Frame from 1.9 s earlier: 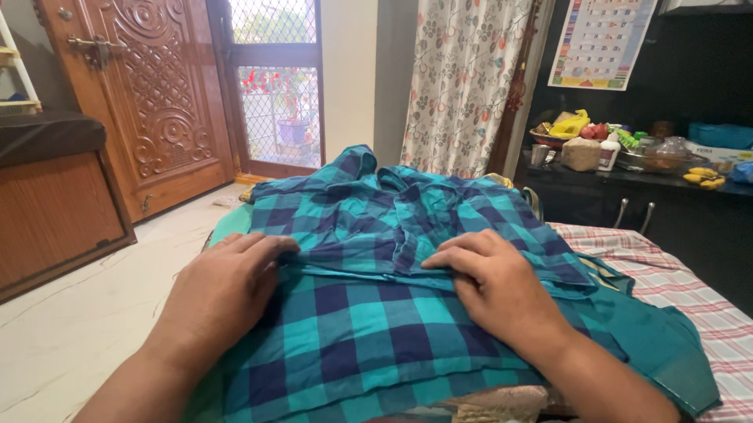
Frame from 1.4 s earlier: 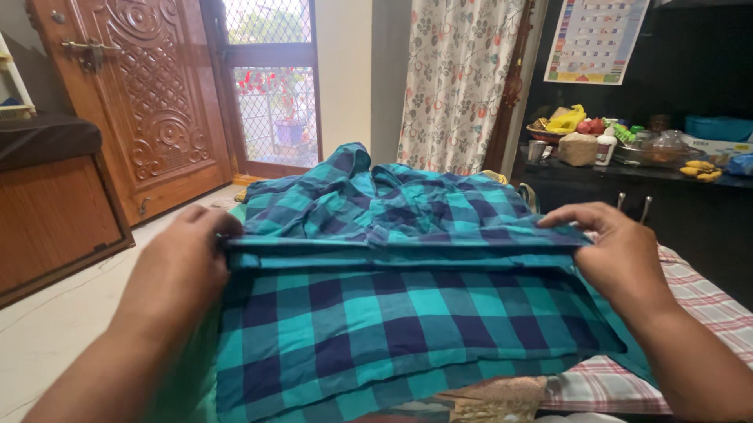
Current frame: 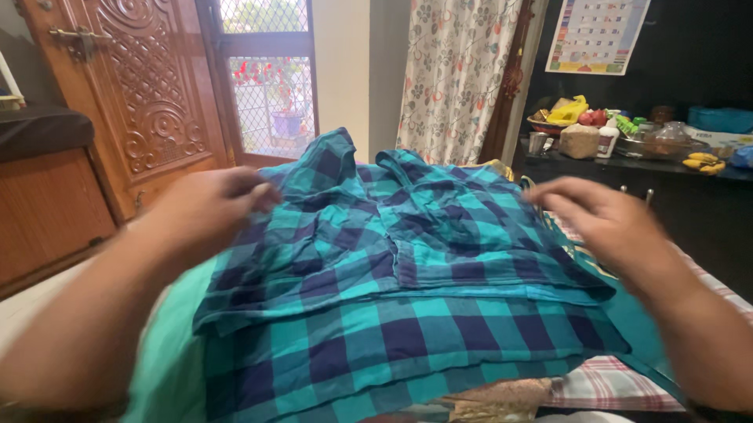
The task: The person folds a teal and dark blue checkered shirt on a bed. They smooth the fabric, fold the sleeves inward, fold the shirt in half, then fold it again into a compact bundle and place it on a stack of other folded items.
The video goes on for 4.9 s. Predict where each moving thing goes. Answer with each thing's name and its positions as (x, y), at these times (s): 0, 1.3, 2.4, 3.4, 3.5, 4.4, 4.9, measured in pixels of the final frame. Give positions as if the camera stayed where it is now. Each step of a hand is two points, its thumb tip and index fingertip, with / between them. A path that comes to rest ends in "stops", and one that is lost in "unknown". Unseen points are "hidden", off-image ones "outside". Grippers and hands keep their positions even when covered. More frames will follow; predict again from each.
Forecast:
teal and navy checkered shirt: (391, 235) (391, 235) (351, 235) (334, 229) (336, 230) (370, 242) (372, 241)
left hand: (268, 195)/(275, 204) (438, 206)/(427, 182) (467, 272)/(461, 235) (472, 277)/(468, 239) (471, 279)/(467, 240) (272, 191)/(254, 211) (222, 188)/(212, 189)
right hand: (553, 204)/(533, 201) (445, 149)/(413, 135) (417, 185)/(410, 172) (352, 118)/(342, 128) (343, 135)/(339, 137) (336, 175)/(343, 133) (334, 187)/(354, 132)

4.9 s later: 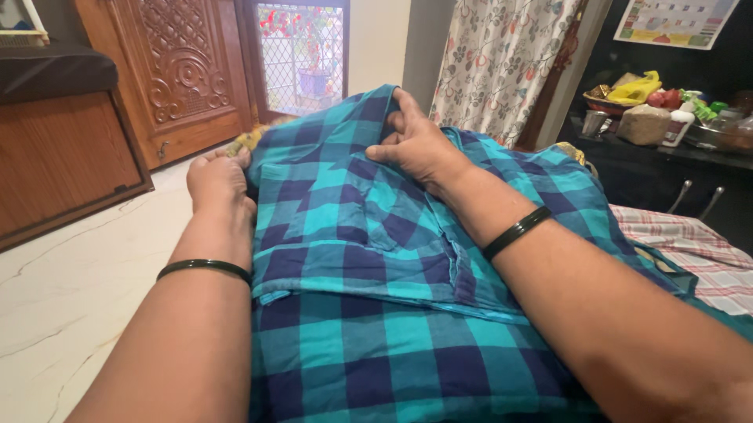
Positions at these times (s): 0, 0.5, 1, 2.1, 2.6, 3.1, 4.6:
teal and navy checkered shirt: (406, 217) (405, 221) (413, 221) (429, 222) stops
left hand: (245, 143)/(235, 144) (274, 98)/(283, 91) (379, 161)/(361, 143) (360, 114)/(346, 105) (360, 140)/(357, 129) (361, 136)/(357, 128) (363, 115)/(358, 107)
right hand: (370, 153)/(397, 91) (369, 160)/(391, 105) (402, 117)/(405, 83) (440, 156)/(431, 150) (448, 151)/(452, 142) (457, 155)/(455, 150) (464, 117)/(465, 115)

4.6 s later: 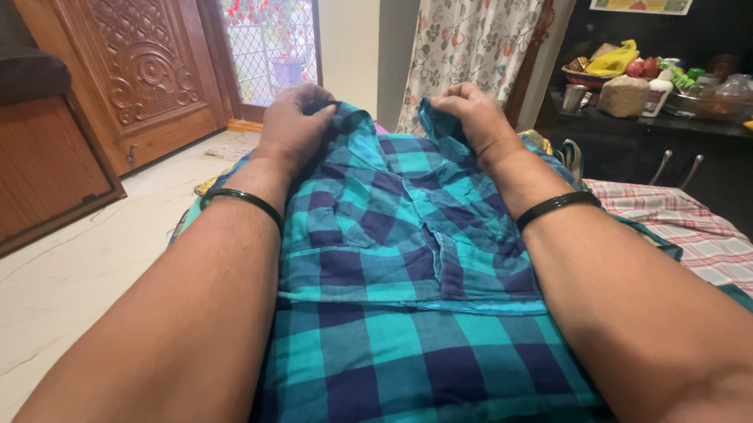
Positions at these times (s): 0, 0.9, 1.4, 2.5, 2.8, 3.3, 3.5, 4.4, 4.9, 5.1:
teal and navy checkered shirt: (412, 217) (406, 212) (417, 158) (461, 116) (484, 141) (436, 124) (413, 147) (408, 135) (407, 61) (396, 63)
left hand: (333, 108)/(327, 100) (336, 77)/(328, 76) outside outside outside outside (391, 23)/(372, 4) (411, 32)/outside outside outside
right hand: (440, 103)/(441, 102) (443, 109)/(440, 103) outside outside outside (488, 3)/outside (505, 101)/(490, 76) outside (537, 86)/(504, 16) (542, 219)/(552, 64)

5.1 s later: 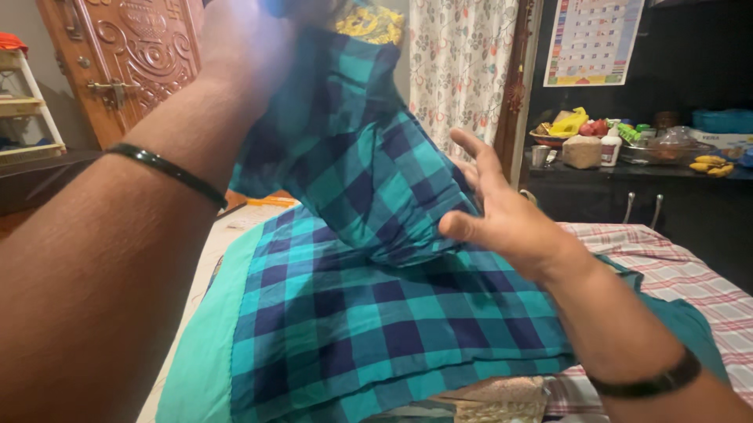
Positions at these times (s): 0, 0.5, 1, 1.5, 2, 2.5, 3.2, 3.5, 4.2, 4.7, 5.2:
teal and navy checkered shirt: (359, 147) (412, 158) (405, 245) (408, 243) (402, 238) (404, 239) (424, 235) (425, 243) (420, 226) (429, 244) (421, 236)
left hand: (297, 23)/(289, 15) (270, 84)/(268, 83) (288, 218)/(288, 232) (283, 230)/(293, 219) (290, 235)/(299, 225) (380, 294)/(388, 281) (390, 240)/(393, 226) (385, 227)/(399, 202) (403, 257)/(408, 204) (433, 265)/(410, 228) (494, 275)/(450, 289)
right hand: (449, 232)/(458, 141) (529, 93)/(507, 87) (498, 171)/(495, 173) (473, 163)/(475, 170) (465, 200)/(476, 197) (509, 244)/(513, 269) (537, 205)/(507, 211) (491, 248)/(479, 248) (558, 197)/(522, 200) (538, 220)/(512, 222) (567, 222)/(534, 233)

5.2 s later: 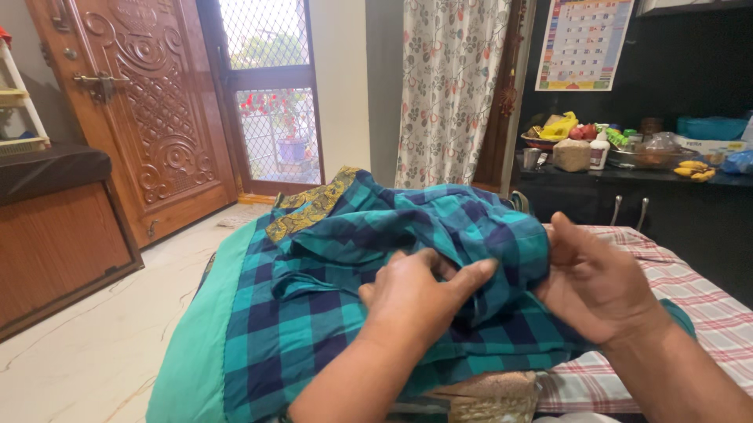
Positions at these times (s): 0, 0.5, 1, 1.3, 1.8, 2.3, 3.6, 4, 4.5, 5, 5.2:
teal and navy checkered shirt: (418, 235) (418, 242) (411, 242) (412, 242) (414, 234) (414, 242) (422, 266) (414, 259) (421, 260) (406, 247) (405, 249)
left hand: (488, 273)/(446, 287) (435, 278)/(449, 255) (408, 268)/(408, 251) (398, 268)/(405, 256) (431, 247)/(442, 238) (396, 228)/(417, 227) (416, 330)/(367, 304) (396, 298)/(384, 324) (325, 229)/(303, 215) (303, 221)/(277, 220) (307, 221)/(286, 234)
right hand: (559, 223)/(527, 234) (511, 288)/(497, 258) (495, 282)/(475, 239) (475, 278)/(480, 243) (473, 257)/(467, 208) (525, 237)/(498, 226) (530, 236)/(514, 214) (458, 249)/(465, 230) (461, 250)/(465, 224) (444, 211)/(453, 191) (449, 220)/(464, 201)

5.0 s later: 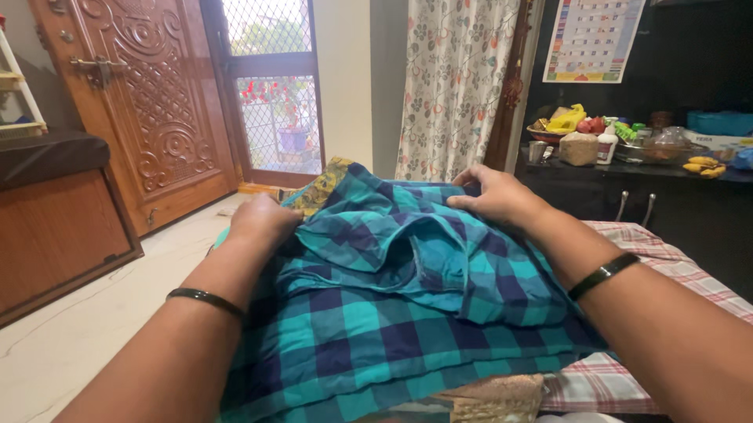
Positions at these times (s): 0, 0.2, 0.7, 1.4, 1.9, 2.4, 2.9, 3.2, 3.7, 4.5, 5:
teal and navy checkered shirt: (412, 241) (411, 243) (396, 217) (376, 216) (380, 214) (380, 213) (381, 217) (381, 212) (371, 216) (363, 222) (360, 227)
left hand: (304, 213)/(277, 211) (308, 213)/(286, 226) (289, 186)/(274, 199) (264, 197)/(255, 217) (293, 208)/(267, 229) (304, 205)/(285, 209) (285, 176)/(281, 183) (287, 190)/(290, 146) (279, 206)/(221, 194) (272, 227)/(228, 207) (227, 226)/(250, 234)
right hand: (452, 204)/(461, 182) (457, 213)/(473, 193) (441, 168)/(455, 137) (403, 285)/(410, 253) (414, 282)/(414, 256) (415, 285)/(414, 255) (415, 287)/(412, 263) (420, 289)/(416, 273) (396, 267)/(388, 229) (338, 178)/(339, 157) (332, 177)/(342, 153)

